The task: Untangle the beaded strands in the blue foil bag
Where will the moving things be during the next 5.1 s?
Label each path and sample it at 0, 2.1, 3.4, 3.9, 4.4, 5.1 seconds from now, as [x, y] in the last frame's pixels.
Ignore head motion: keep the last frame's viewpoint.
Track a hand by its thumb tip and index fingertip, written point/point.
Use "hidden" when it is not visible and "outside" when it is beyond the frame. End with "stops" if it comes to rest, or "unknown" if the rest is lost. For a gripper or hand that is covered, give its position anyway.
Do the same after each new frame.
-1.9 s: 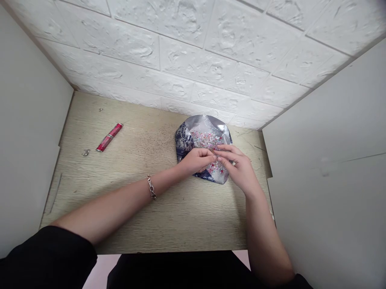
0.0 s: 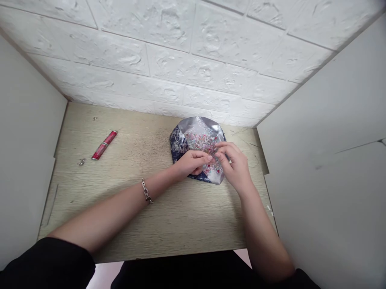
thin clear beading strand: [213, 157] [173, 43] [211, 99] [209, 92] [190, 74] [163, 55]
left hand: [213, 157]/[212, 165] [167, 48]/[167, 51] [209, 95]/[209, 103] [206, 93]/[205, 102] [188, 71]/[188, 79] [160, 51]/[168, 54]

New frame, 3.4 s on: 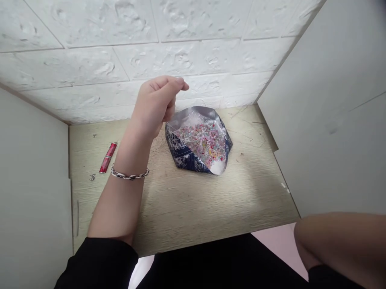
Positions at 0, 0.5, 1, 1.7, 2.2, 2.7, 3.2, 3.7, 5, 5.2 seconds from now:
thin clear beading strand: [186, 85] [183, 78] [156, 64] [117, 51] [115, 47] [115, 44] [122, 49] [124, 48] [189, 108] [192, 109]
left hand: [183, 81]/[185, 91] [181, 80]/[183, 90] [153, 62]/[155, 70] [116, 48]/[119, 48] [115, 46]/[118, 45] [119, 45]/[118, 45] [124, 51]/[127, 49] [126, 52]/[129, 52] [192, 108]/[193, 116] [193, 108]/[192, 118]

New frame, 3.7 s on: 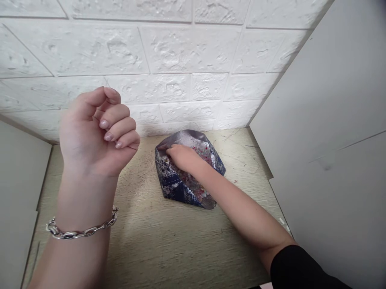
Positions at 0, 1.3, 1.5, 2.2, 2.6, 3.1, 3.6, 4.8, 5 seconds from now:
thin clear beading strand: [106, 94] [178, 142] [182, 141] [186, 147] [187, 147] [185, 147] [181, 144] [184, 134] [188, 134]
left hand: [109, 95]/[109, 99] [181, 143]/[182, 149] [181, 143]/[181, 151] [187, 148]/[183, 159] [186, 148]/[182, 160] [185, 149]/[178, 162] [185, 146]/[168, 160] [181, 145]/[184, 157] [179, 147]/[183, 160]
right hand: [174, 155]/[167, 156] [175, 141]/[175, 147] [182, 139]/[184, 142] [188, 149]/[187, 143] [187, 152]/[187, 143] [186, 153]/[186, 145] [181, 148]/[181, 143] [191, 114]/[196, 122] [266, 65]/[262, 80]

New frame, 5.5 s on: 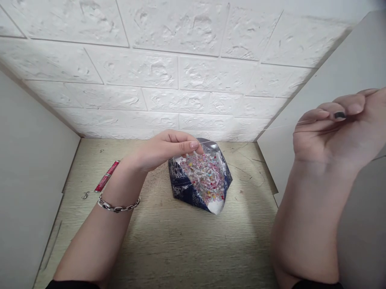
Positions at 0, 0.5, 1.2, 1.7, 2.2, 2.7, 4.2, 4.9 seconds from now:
thin clear beading strand: [214, 142] [201, 139] [204, 142] [195, 143] [196, 156] [177, 164] [178, 168] [178, 167]
left hand: [199, 146]/[201, 156] [194, 136]/[197, 151] [208, 140]/[207, 157] [197, 141]/[196, 153] [199, 158]/[192, 167] [177, 169]/[172, 175] [178, 172]/[171, 180] [179, 172]/[171, 180]
right hand: outside/[373, 99] outside/[377, 104] [205, 142]/[204, 147] [198, 170]/[193, 167] [208, 167]/[206, 167] [205, 163]/[198, 164] [188, 173]/[183, 176] [181, 170]/[182, 173]

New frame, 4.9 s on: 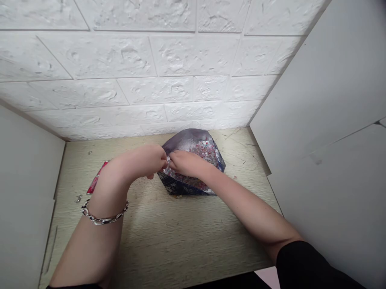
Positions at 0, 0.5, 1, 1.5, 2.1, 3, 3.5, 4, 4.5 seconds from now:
thin clear beading strand: [166, 161] [166, 162] [169, 159] [183, 135] [187, 144] [188, 140] stops
left hand: [167, 166]/[161, 175] [167, 165]/[160, 175] [170, 163]/[164, 172] [186, 134]/[187, 143] [191, 143]/[184, 155] [189, 140]/[183, 152] [188, 139]/[190, 148] stops
right hand: [171, 163]/[174, 166] [173, 172]/[172, 173] [176, 167]/[174, 170] [186, 138]/[185, 140] [188, 146]/[193, 152] [191, 142]/[189, 144] [194, 141]/[193, 140] [194, 140]/[194, 140] [192, 143]/[192, 142]

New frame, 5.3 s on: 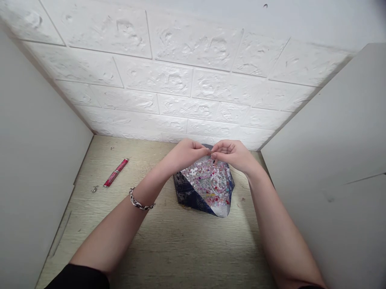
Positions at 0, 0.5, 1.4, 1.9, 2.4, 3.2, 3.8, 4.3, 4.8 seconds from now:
left hand: [212, 152]/[198, 159] [206, 154]/[194, 160] [206, 154]/[195, 162] [205, 158]/[197, 165] [204, 157]/[195, 165] [204, 156]/[195, 164] [207, 156]/[201, 166] [212, 154]/[207, 162] [213, 149]/[206, 159]

